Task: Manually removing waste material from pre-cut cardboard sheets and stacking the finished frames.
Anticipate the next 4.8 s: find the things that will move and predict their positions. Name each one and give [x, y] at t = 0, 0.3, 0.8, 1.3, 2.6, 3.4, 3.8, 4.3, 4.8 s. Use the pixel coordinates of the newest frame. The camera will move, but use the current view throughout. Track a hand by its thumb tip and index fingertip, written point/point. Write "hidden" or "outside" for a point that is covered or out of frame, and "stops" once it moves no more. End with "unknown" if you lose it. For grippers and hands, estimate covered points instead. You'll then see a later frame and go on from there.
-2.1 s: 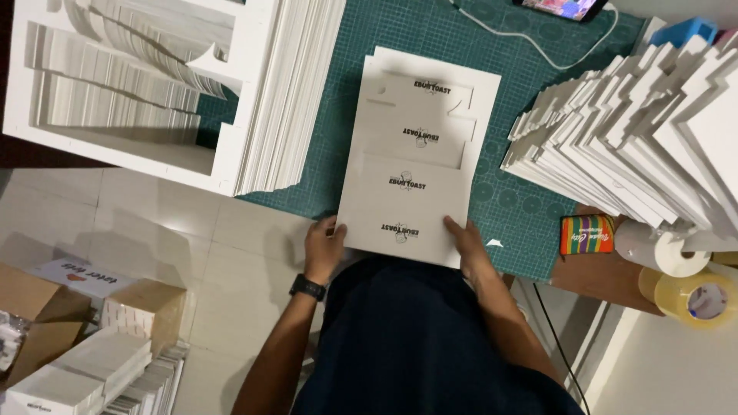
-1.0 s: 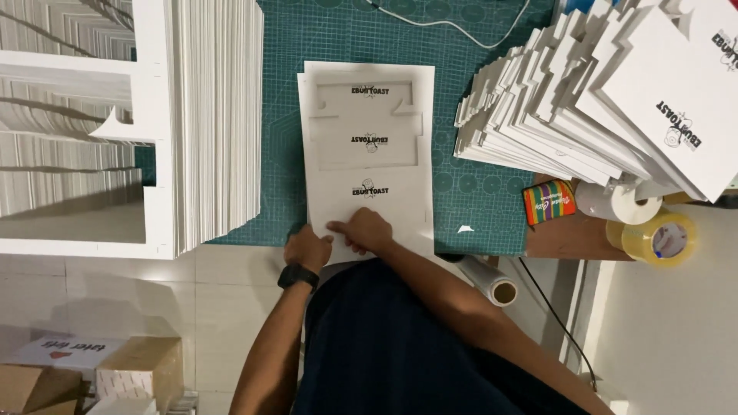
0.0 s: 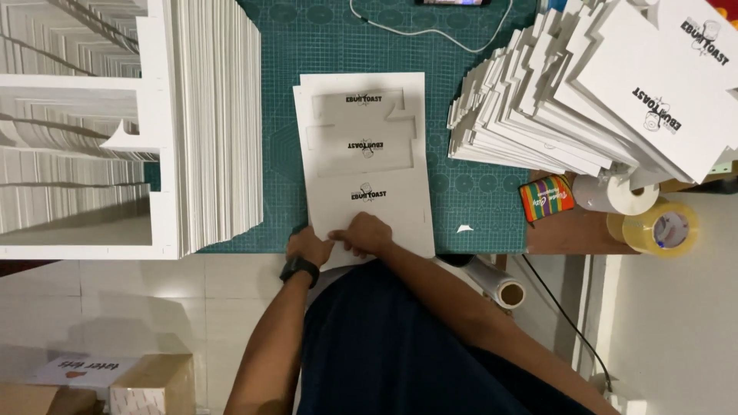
left hand: [331, 240]/[316, 236] [328, 236]/[320, 240] [344, 232]/[329, 233] [337, 247]/[309, 231] [402, 250]/[392, 188] [401, 183]/[344, 154] [402, 181]/[335, 155] stops
right hand: [332, 234]/[347, 247] [330, 233]/[346, 247] [340, 235]/[350, 247] [423, 222]/[429, 224] [422, 237]/[428, 244] [408, 186]/[420, 187] [410, 188]/[419, 189] [409, 186]/[420, 186] [405, 181]/[416, 186]

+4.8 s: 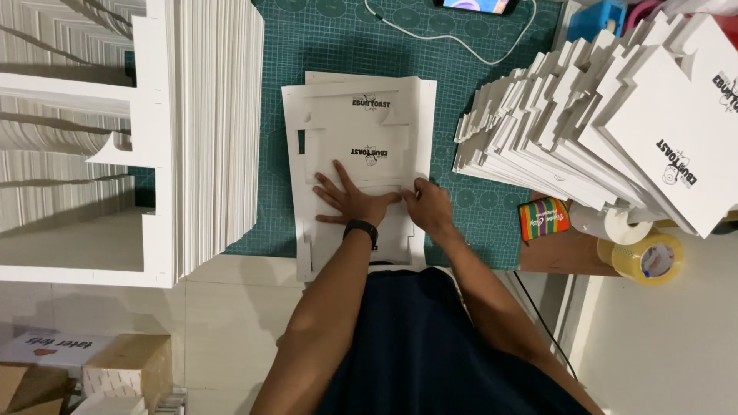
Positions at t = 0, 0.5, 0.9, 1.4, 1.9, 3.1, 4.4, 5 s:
left hand: [401, 195]/[333, 162] [404, 192]/[335, 163] [400, 188]/[334, 163] [398, 190]/[333, 162] [396, 189]/[333, 163] [403, 224]/[370, 164] [398, 191]/[338, 161] [392, 201]/[345, 159]
right hand: [405, 193]/[415, 198] [401, 210]/[415, 207] [401, 214]/[411, 212] [401, 211]/[415, 211] [401, 213]/[410, 211] [406, 211]/[417, 211] [401, 207]/[410, 213] [410, 192]/[409, 203]

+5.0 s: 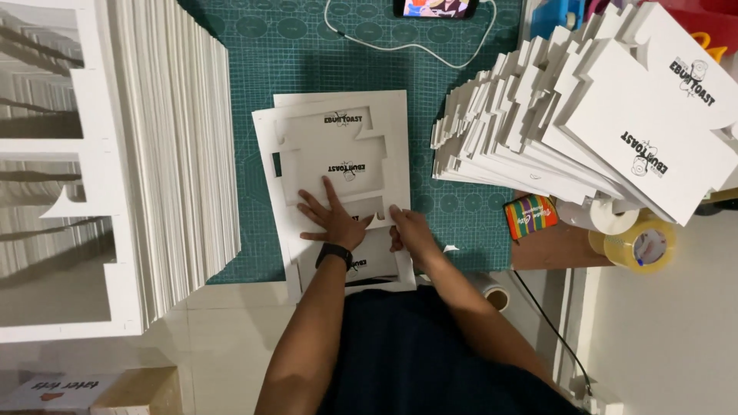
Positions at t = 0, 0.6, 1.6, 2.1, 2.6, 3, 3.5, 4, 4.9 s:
left hand: [373, 215]/[322, 178] [293, 234]/[272, 224] [300, 210]/[299, 206] [298, 218]/[304, 213] [305, 219]/[307, 215] [310, 216]/[306, 209] [318, 219]/[310, 206] [309, 216]/[303, 204] [293, 217]/[292, 218]
right hand: [390, 205]/[392, 215] [386, 236]/[406, 207] [305, 228]/[325, 245] [309, 226]/[323, 243] [309, 228]/[323, 242] [328, 213]/[329, 237] [331, 212]/[333, 236] [325, 218]/[330, 237] [303, 228]/[319, 243]

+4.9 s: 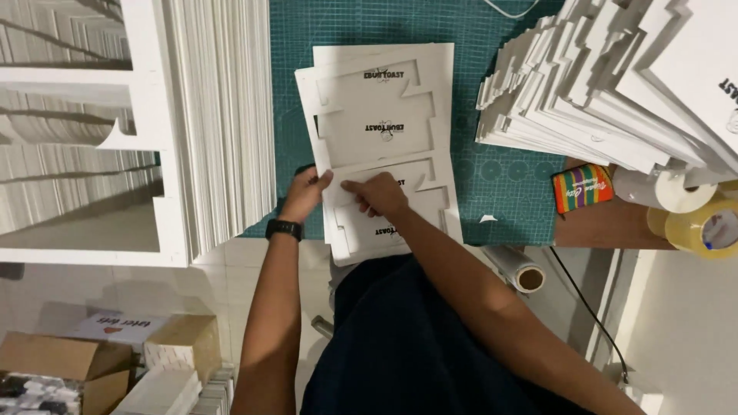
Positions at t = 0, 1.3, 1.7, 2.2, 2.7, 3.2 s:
left hand: [331, 176]/[330, 178] [345, 204]/[331, 198] [348, 201]/[347, 208] [348, 197]/[341, 205] [346, 196]/[340, 199] [366, 187]/[369, 207]
right hand: [342, 186]/[357, 202] [342, 188]/[354, 200] [339, 188]/[354, 202] [335, 187]/[353, 200] [338, 183]/[355, 200] [412, 195]/[411, 189]

